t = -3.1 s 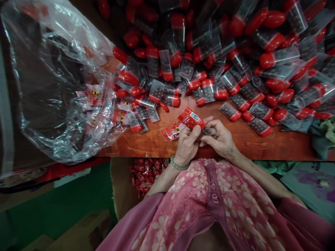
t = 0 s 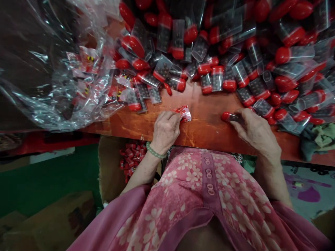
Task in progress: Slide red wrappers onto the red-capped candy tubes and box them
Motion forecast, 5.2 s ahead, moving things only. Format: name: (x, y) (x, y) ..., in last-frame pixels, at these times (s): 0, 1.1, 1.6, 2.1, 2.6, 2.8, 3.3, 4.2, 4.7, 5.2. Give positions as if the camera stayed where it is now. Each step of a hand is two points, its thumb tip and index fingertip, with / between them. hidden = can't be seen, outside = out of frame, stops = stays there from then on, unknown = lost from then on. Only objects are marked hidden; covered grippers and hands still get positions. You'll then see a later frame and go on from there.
red-capped candy tube: (232, 117) (205, 129) (204, 132) (201, 134) (201, 136) (203, 135) (206, 126) (200, 119) (202, 115) (200, 113)
red printed wrapper: (183, 112) (191, 130) (193, 133) (192, 135) (191, 136) (192, 140) (188, 125) (181, 112) (183, 105) (181, 105)
small stack of red wrappers: (184, 115) (176, 115) stops
left hand: (181, 117)/(182, 118) (193, 131)/(192, 132) (197, 136)/(196, 135) (200, 139)/(194, 143) (199, 140)/(198, 140) (200, 139)/(197, 142) (175, 128)/(188, 125) (189, 117)/(192, 112) (195, 111)/(197, 112) (193, 107)/(196, 105)
right hand: (232, 122)/(231, 116) (207, 131)/(201, 129) (205, 134)/(199, 134) (203, 136)/(197, 135) (200, 140)/(200, 137) (201, 140)/(200, 134) (205, 128)/(207, 122) (198, 126)/(199, 118) (199, 120)/(202, 116) (198, 119)/(200, 116)

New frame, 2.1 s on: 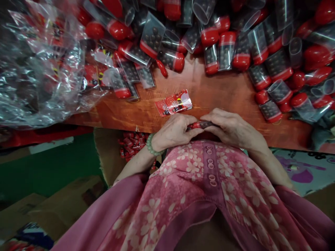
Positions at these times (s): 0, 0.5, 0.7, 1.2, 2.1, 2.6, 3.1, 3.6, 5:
red-capped candy tube: (203, 125) (203, 127) (206, 126) (210, 117) (203, 109) (206, 105) (204, 102) (203, 103) (200, 100)
red printed wrapper: (193, 126) (191, 127) (193, 131) (188, 116) (180, 100) (182, 91) (180, 90) (179, 88) (178, 82)
left hand: (202, 131)/(195, 135) (201, 132)/(199, 131) (202, 131)/(198, 133) (173, 121)/(189, 115) (191, 107)/(193, 100) (198, 99)/(199, 100) (196, 94)/(198, 90) (193, 92)/(195, 92) (189, 90)/(198, 88)
right hand: (205, 128)/(199, 126) (202, 133)/(202, 129) (203, 132)/(203, 125) (209, 118)/(210, 111) (201, 117)/(202, 107) (202, 110)/(205, 104) (201, 109)/(203, 104) stops

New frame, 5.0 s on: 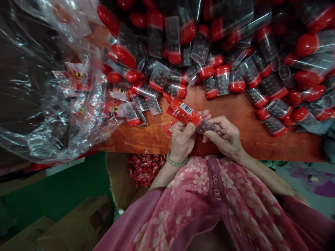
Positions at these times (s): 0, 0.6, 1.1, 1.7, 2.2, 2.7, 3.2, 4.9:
red-capped candy tube: (205, 125) (208, 126) (211, 137) (211, 151) (207, 156) hidden hidden hidden
red printed wrapper: (184, 113) (189, 110) (192, 125) (203, 144) (205, 155) hidden hidden hidden
red-capped candy tube: (279, 109) (279, 109) (279, 109) (279, 109) (279, 109) (279, 109) (279, 109) (257, 109)
small stack of red wrappers: (170, 128) (170, 128) (170, 128) (170, 128) (170, 128) (176, 132) (180, 120) (189, 125)
left hand: (194, 121)/(202, 113) (202, 120)/(204, 118) (207, 139)/(212, 128) (216, 161)/(220, 152) (213, 172)/(221, 166) (138, 179)/(128, 175) (184, 136)/(189, 126) (184, 127)/(186, 128)
right hand: (205, 133)/(206, 128) (201, 134)/(206, 124) (210, 147)/(211, 137) (205, 168)/(223, 146) (204, 185)/(208, 157) (189, 133)/(184, 125) (188, 130)/(184, 129) (255, 117)/(263, 105)

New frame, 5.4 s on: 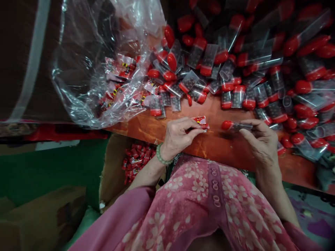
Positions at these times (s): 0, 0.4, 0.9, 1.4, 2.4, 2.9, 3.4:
red-capped candy tube: (237, 126) (230, 133) (234, 137) (225, 140) (220, 145) (218, 153) (219, 150)
red printed wrapper: (202, 126) (208, 134) (209, 137) (207, 141) (208, 151) (209, 160) (215, 156)
left hand: (204, 130)/(200, 131) (215, 140)/(209, 137) (214, 142)/(211, 140) (215, 143)/(211, 144) (219, 154)/(213, 156) (224, 161)/(212, 163) (227, 149)/(224, 155)
right hand: (238, 129)/(240, 123) (232, 137)/(232, 130) (235, 140)/(235, 132) (228, 144)/(223, 140) (223, 147)/(225, 139) (220, 154)/(219, 143) (211, 158)/(215, 136)

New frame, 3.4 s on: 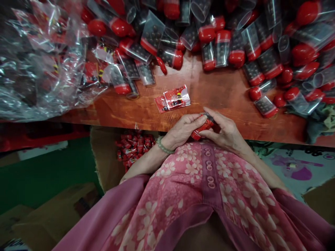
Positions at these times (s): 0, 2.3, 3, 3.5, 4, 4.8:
red-capped candy tube: (262, 89) (262, 89) (257, 93) (227, 101) (226, 96) (209, 98)
small stack of red wrappers: (173, 99) (173, 99) (179, 97) (176, 98) stops
right hand: (198, 133)/(200, 107) (321, 135)/(330, 130) (250, 102)/(252, 86) (222, 111)/(222, 97) (222, 105)/(217, 97) (208, 105)/(204, 100)

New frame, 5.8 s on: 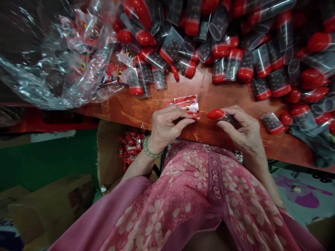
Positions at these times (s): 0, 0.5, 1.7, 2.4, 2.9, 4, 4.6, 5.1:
red-capped candy tube: (220, 116) (216, 131) (218, 131) (219, 111) (212, 109) (213, 107) (222, 121) (162, 126)
red printed wrapper: (191, 117) (196, 131) (199, 129) (204, 96) (202, 82) (209, 83) (227, 117) (164, 128)
left hand: (196, 121)/(190, 121) (203, 136)/(199, 132) (205, 126)/(201, 131) (218, 100)/(214, 110) (215, 92)/(215, 95) (223, 91)/(229, 95) (234, 128)/(241, 136) (171, 135)/(180, 134)
right hand: (218, 123)/(214, 116) (214, 140)/(207, 132) (212, 134)/(208, 126) (220, 107)/(219, 99) (216, 111)/(212, 108) (219, 113)/(217, 111) (224, 138)/(234, 126) (204, 143)/(209, 139)

